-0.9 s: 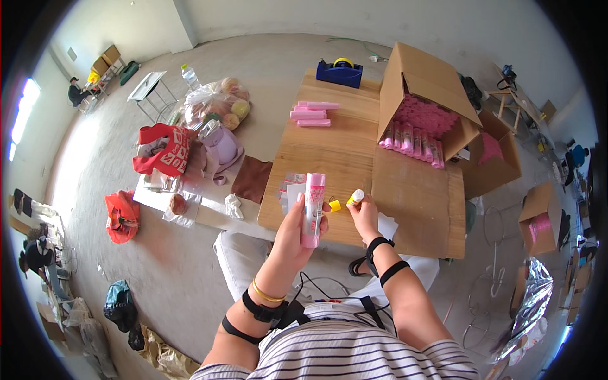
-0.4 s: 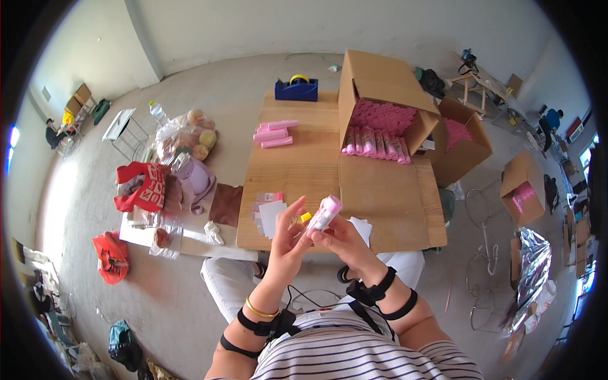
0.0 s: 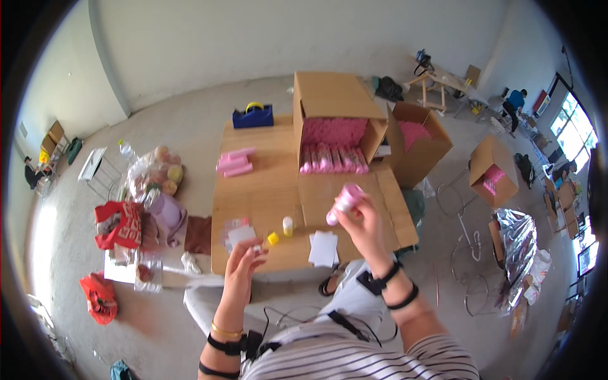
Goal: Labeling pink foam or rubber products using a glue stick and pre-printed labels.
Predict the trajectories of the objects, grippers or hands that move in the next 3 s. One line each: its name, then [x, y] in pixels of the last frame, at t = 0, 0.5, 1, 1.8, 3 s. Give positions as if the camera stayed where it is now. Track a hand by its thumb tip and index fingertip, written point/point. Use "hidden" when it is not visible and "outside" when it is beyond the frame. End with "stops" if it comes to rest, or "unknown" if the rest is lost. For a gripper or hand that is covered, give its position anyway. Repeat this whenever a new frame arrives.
labeled pink tube: [345, 204] [369, 179] [369, 168] [359, 158] [359, 158]
plain pink tube: [232, 163] [232, 163] [232, 163] [231, 162] [295, 270]
left hand: [247, 251]/[254, 242] [246, 242]/[252, 238] [228, 238]/[233, 235] [224, 178]/[221, 168] [297, 284]/[292, 270]
right hand: [351, 208]/[357, 196] [366, 189]/[362, 185] [364, 167]/[368, 172] [353, 202]/[352, 204] [293, 272]/[295, 258]

